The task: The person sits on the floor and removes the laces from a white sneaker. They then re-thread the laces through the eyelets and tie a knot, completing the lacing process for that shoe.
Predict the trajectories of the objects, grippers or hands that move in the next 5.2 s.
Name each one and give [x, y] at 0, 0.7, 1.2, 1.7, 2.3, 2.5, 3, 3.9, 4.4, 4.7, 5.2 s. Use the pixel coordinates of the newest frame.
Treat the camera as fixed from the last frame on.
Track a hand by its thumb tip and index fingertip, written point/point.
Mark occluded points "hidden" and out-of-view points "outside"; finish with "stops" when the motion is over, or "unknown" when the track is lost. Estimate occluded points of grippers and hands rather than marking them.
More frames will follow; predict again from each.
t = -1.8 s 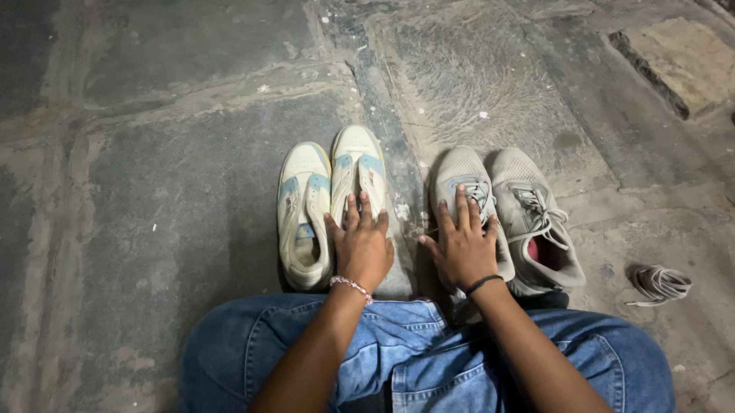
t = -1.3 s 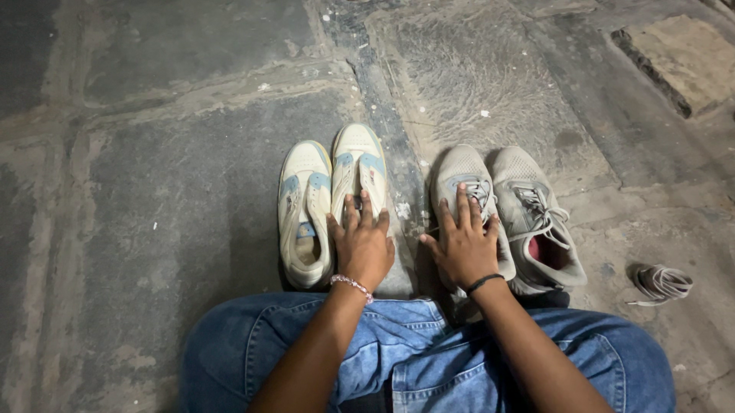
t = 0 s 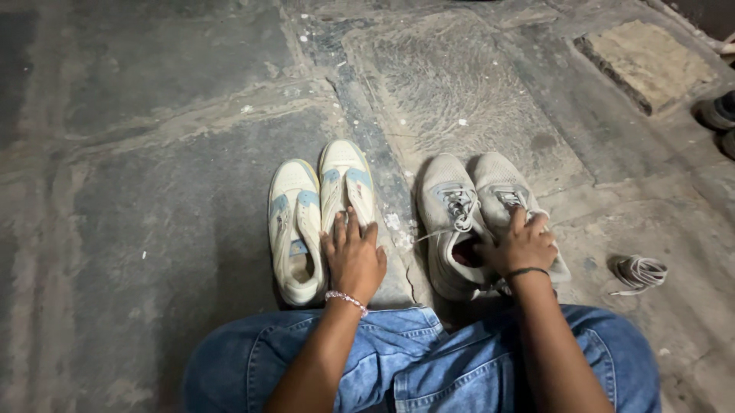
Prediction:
pair of grey sneakers: [485, 220] [499, 169] [497, 172] [499, 182] stops
white and blue sneaker: [296, 231] [296, 231] [296, 231] [296, 231] [296, 231] [296, 231] [296, 231] [296, 231] [296, 231] [296, 231] [280, 227]
white and blue sneaker: [348, 203] [348, 203] [348, 203] [348, 203] [348, 203] [348, 203] [348, 203] [345, 207] [410, 215] [418, 208] [418, 208]
white shoelace: [641, 272] [641, 272] [641, 272] [625, 252] [603, 225] [595, 215] [398, 240] [418, 226] [434, 190] [425, 191] [396, 225]
left hand: [381, 250]/[374, 225] [385, 249]/[376, 223] [382, 245]/[374, 219] [383, 247]/[377, 222] [382, 247]/[376, 222] [381, 248]/[376, 223] [380, 248]/[374, 221] [355, 258]/[349, 239] [435, 277]/[435, 271] [376, 249]/[368, 226] [304, 256]/[274, 216]
right hand: [478, 250]/[522, 211] [503, 185]/[500, 173] [494, 187]/[502, 175] [607, 246]/[628, 226] [613, 264]/[612, 252] [592, 221]/[587, 211] [416, 241]/[401, 227] [434, 235]/[426, 216] [447, 206]/[441, 177] [443, 214]/[434, 182] [385, 230]/[385, 214]

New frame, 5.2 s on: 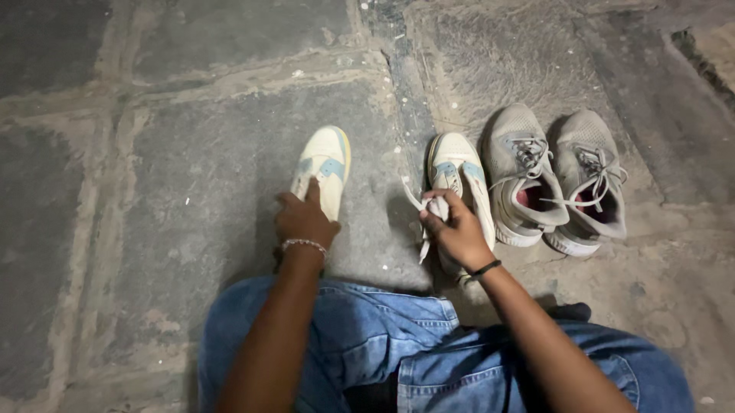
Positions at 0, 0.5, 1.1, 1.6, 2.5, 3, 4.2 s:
white and blue sneaker: [462, 195] [462, 195] [458, 197] [431, 212] [415, 228] [408, 221] [408, 221]
white shoelace: [433, 210] [432, 211] [447, 227] [462, 225] [450, 203] [424, 200] [390, 204]
white shoelace: hidden [405, 224] hidden hidden [326, 242] stops
left hand: [335, 227]/[311, 183] [421, 232]/[418, 206] [376, 217]/[366, 200] [390, 242]/[383, 173] [417, 251]/[409, 194] [424, 229]/[423, 221] [395, 183]/[395, 194]
right hand: [421, 214]/[423, 196] [424, 215]/[420, 207] [444, 229]/[458, 227] [456, 239]/[458, 221] [448, 194]/[429, 191] [468, 178]/[424, 181] [413, 228]/[411, 221]

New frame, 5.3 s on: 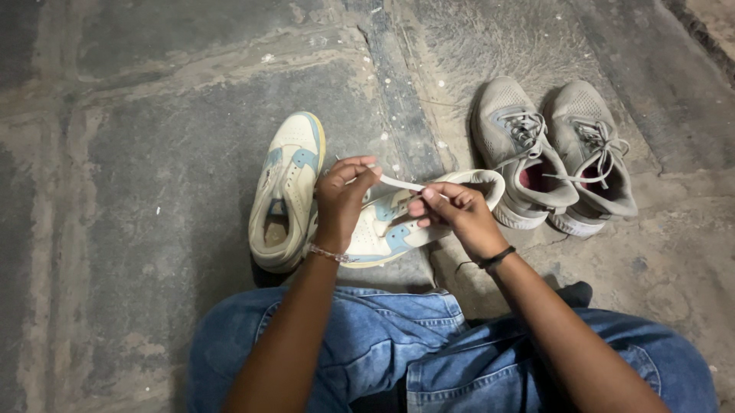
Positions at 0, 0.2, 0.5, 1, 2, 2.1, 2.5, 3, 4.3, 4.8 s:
white and blue sneaker: [410, 220] [410, 220] [410, 220] [414, 218] [450, 237] [449, 238] [449, 238] [446, 238] [443, 243] [442, 245]
white shoelace: [396, 182] [393, 181] [337, 185] [333, 178] [341, 182] stops
left hand: [377, 173]/[379, 177] [380, 170]/[374, 165] [419, 202]/[410, 193] [383, 189]/[380, 187] [405, 218]/[403, 217] [407, 222]/[402, 221] [405, 217]/[399, 219] [411, 218]/[402, 222] [403, 218]/[405, 213] [405, 221]/[404, 206]
right hand: [429, 193]/[417, 196] [428, 194]/[422, 192] [424, 201]/[419, 200] [419, 241]/[424, 228] [422, 237]/[412, 219] [422, 237]/[412, 219] [429, 212]/[421, 217] [424, 219]/[414, 217] [424, 223]/[418, 215] [425, 209]/[428, 204]

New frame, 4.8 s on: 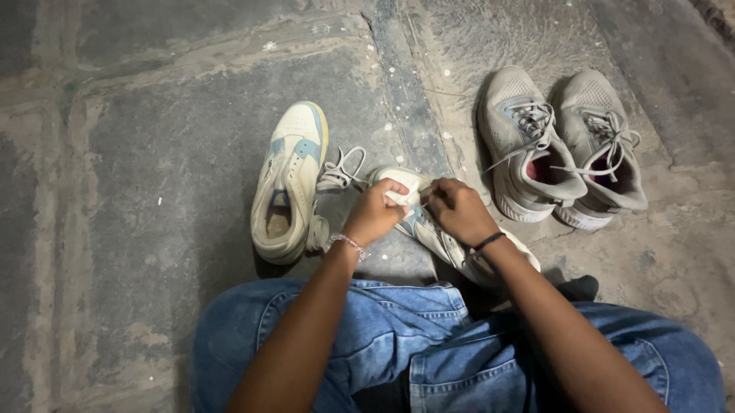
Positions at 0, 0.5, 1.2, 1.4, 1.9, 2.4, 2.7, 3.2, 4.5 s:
white and blue sneaker: [446, 234] [446, 234] [452, 241] [453, 241] stops
white shoelace: [343, 171] [341, 172] [395, 198] [406, 197] [403, 201] [407, 211] [413, 214] [407, 216] [406, 236]
left hand: [407, 210]/[406, 195] [395, 213]/[398, 207] [395, 201]/[398, 194] [400, 193]/[406, 180] [399, 176]/[408, 164] [410, 188]/[424, 171] [407, 190]/[427, 173] [389, 176]/[404, 156] [395, 182]/[410, 165]
right hand: [428, 198]/[431, 193] [419, 220]/[414, 205] [406, 232]/[406, 226] [405, 220]/[402, 220] [401, 242]/[396, 235] [418, 190]/[411, 195] [414, 205]/[405, 190] [409, 251]/[402, 243] [412, 250]/[404, 256]

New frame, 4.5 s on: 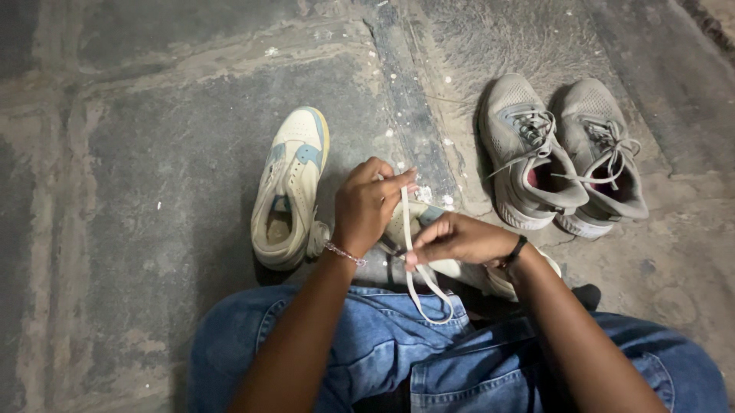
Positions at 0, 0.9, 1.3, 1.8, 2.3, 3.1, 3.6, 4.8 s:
left hand: [398, 190]/[414, 172] [395, 187]/[412, 169] [401, 196]/[421, 178] [409, 197]/[426, 182] [412, 203]/[430, 189] [376, 180]/[377, 175] [377, 192]/[390, 160] [375, 171]/[386, 162]
right hand: [415, 258]/[406, 264] [412, 267]/[405, 276] [413, 211]/[405, 224] [411, 250]/[407, 259] [411, 218]/[402, 239] [412, 233]/[408, 255] [414, 224]/[406, 242] [402, 250]/[404, 257]

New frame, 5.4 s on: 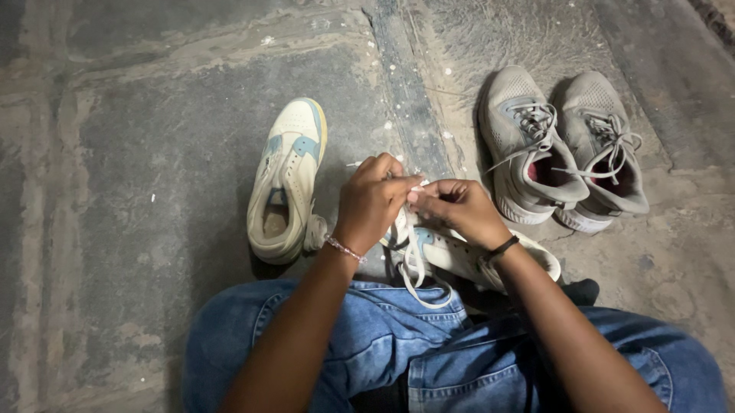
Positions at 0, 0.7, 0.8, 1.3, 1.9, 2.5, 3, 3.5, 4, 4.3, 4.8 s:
left hand: [408, 190]/[422, 179] [405, 187]/[417, 176] [396, 180]/[408, 169] [403, 189]/[420, 175] [409, 188]/[420, 177] [397, 182]/[408, 173] [408, 186]/[415, 173] [360, 158]/[338, 130] [416, 202]/[427, 185] [410, 191]/[413, 183] [381, 165]/[389, 153]
right hand: [417, 201]/[417, 204] [418, 213]/[421, 220] [410, 243]/[417, 250] [416, 195]/[414, 211] [416, 199]/[416, 207] [414, 219]/[411, 226] [427, 194]/[417, 208] [432, 195]/[421, 205] [429, 192]/[421, 206] [423, 203]/[412, 211] [404, 276]/[401, 283]

